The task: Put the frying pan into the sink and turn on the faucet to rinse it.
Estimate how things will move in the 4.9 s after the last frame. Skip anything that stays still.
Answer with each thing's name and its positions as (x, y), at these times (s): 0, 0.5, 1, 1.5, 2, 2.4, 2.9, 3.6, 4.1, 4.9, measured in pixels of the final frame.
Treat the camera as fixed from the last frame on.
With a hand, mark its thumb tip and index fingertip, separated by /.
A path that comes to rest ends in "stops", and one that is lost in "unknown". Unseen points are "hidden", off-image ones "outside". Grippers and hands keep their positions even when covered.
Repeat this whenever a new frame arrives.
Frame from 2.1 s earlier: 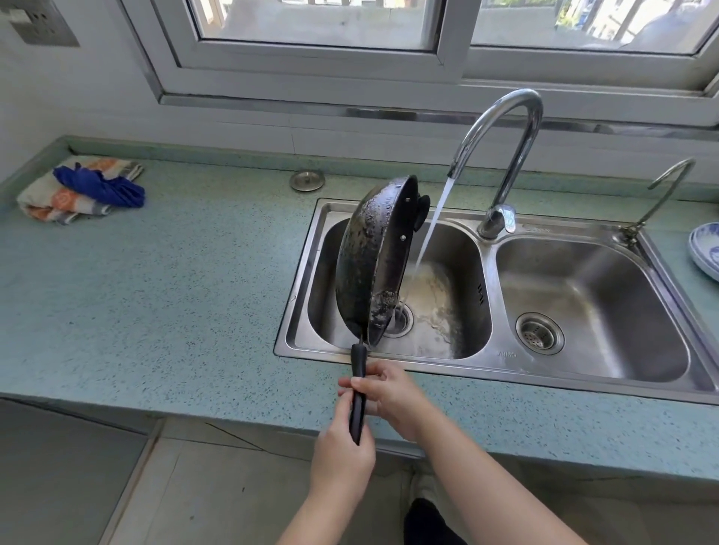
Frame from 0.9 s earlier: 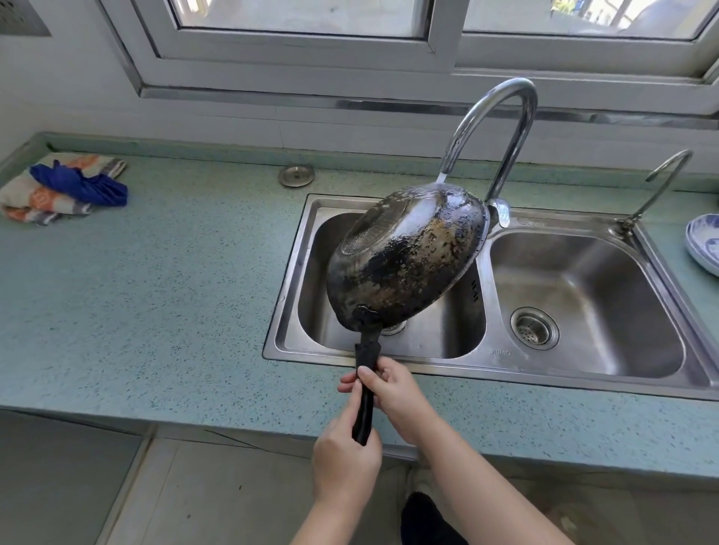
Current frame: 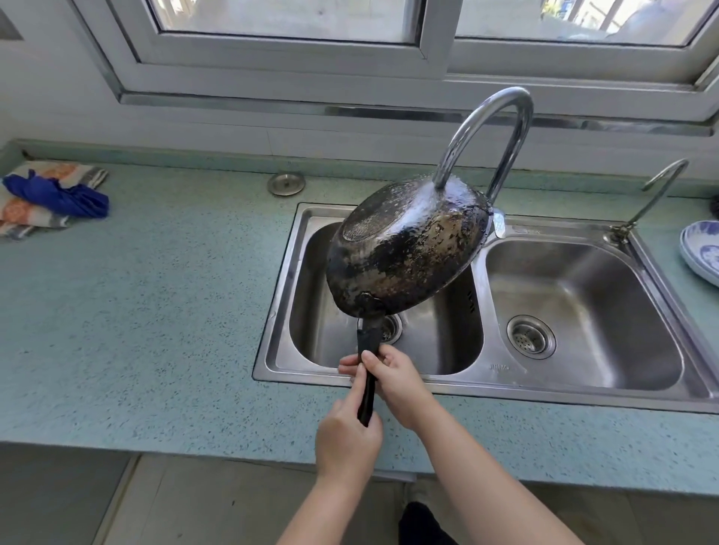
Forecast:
black frying pan: (406, 247) (405, 247) (402, 265) (394, 278) (377, 282) (385, 293) (396, 300) (390, 300) stops
left hand: (370, 403)/(352, 353) (375, 409)/(356, 358) (373, 454)/(357, 394) (376, 481)/(364, 418) (377, 462)/(369, 412) (392, 468)/(394, 439) (407, 465)/(410, 438) (407, 464)/(407, 428) (402, 445)/(384, 405) (479, 320)/(461, 303)
right hand: (359, 353)/(351, 358) (362, 356)/(356, 358) (358, 388)/(353, 384) (355, 408)/(354, 408) (354, 404)/(367, 402) (355, 412)/(377, 408) (370, 411)/(392, 407) (367, 412)/(387, 405) (385, 407)/(401, 397) (503, 272)/(515, 235)

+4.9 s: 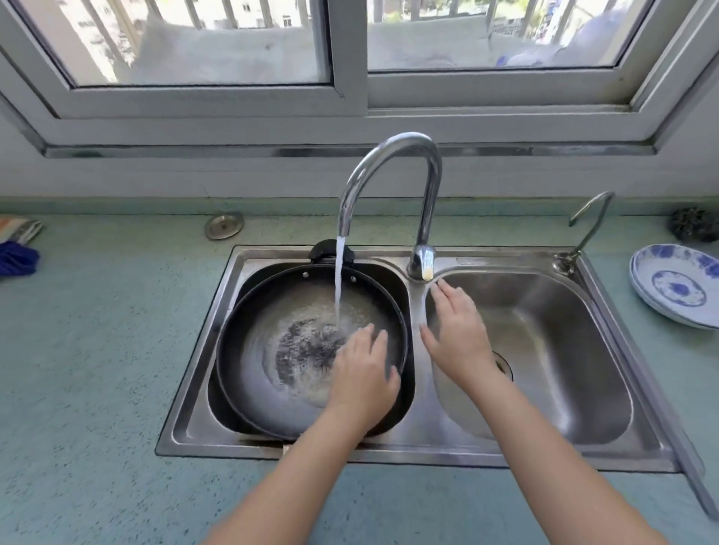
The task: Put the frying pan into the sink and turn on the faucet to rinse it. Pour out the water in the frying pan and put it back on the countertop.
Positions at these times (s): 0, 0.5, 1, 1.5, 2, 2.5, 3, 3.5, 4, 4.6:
black frying pan: (310, 351) (310, 351) (310, 351) (310, 351) (310, 351) (308, 353) (314, 352) (308, 346) (313, 340) (309, 328)
left hand: (391, 380)/(382, 357) (414, 388)/(404, 374) (404, 407)/(396, 381) (331, 491)/(326, 445) outside/(286, 483) outside/(286, 523) outside outside (263, 535)/(262, 512) outside/(307, 527)
right hand: (421, 322)/(434, 281) (423, 333)/(423, 289) (419, 322)/(424, 283) (368, 419)/(378, 385) (305, 502)/(318, 472) (280, 494)/(279, 510) (272, 486)/(256, 496) (252, 490)/(241, 505) (247, 489)/(237, 501) (269, 486)/(274, 489)

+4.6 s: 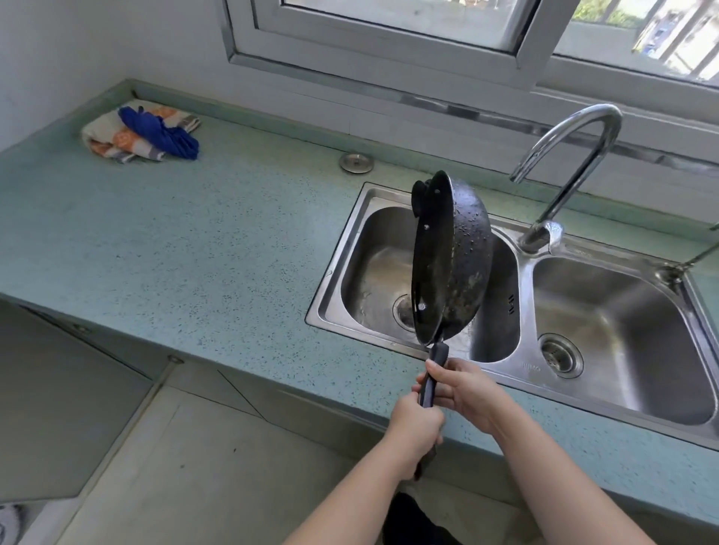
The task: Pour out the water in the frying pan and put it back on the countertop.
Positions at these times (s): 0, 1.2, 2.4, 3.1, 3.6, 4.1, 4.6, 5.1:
left hand: (437, 418)/(445, 402) (435, 425)/(445, 411) (436, 424)/(441, 411) (437, 424)/(442, 413) (437, 423)/(442, 412) (438, 424)/(442, 414) (448, 411)/(458, 409) (466, 402)/(459, 400)
right hand: (422, 362)/(423, 367) (418, 366)/(419, 372) (414, 365)/(418, 371) (415, 364)/(417, 372) (416, 365)/(418, 371) (416, 365)/(418, 371) (427, 366)/(428, 371) (442, 358)/(429, 371)

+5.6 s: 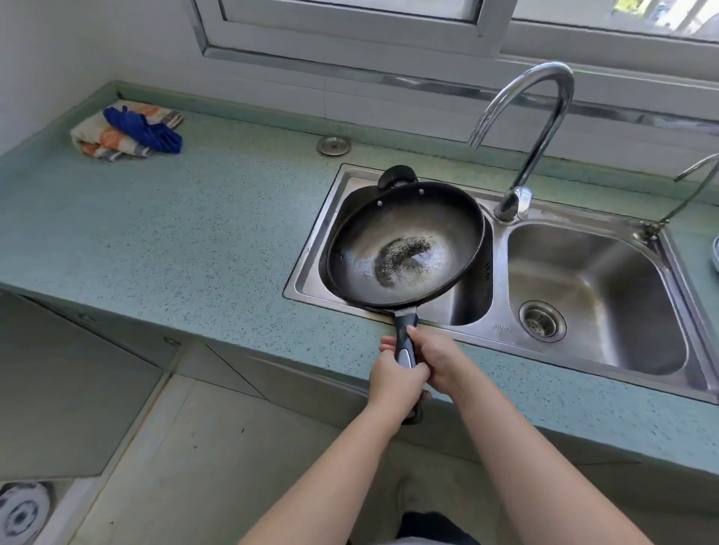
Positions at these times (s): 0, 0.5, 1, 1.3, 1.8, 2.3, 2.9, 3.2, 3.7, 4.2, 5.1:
black frying pan: (406, 246) (428, 250) (433, 255) (402, 240) (189, 303) outside hidden outside outside outside outside
left hand: (423, 367)/(413, 360) (442, 375)/(435, 370) (452, 388)/(439, 376) (439, 382)/(419, 373) (310, 470)/(275, 447) outside outside outside outside outside outside
right hand: (404, 328)/(386, 341) (406, 355)/(419, 357) (413, 364)/(421, 362) (391, 361)/(407, 359) (243, 441)/(270, 439) outside outside outside outside outside outside

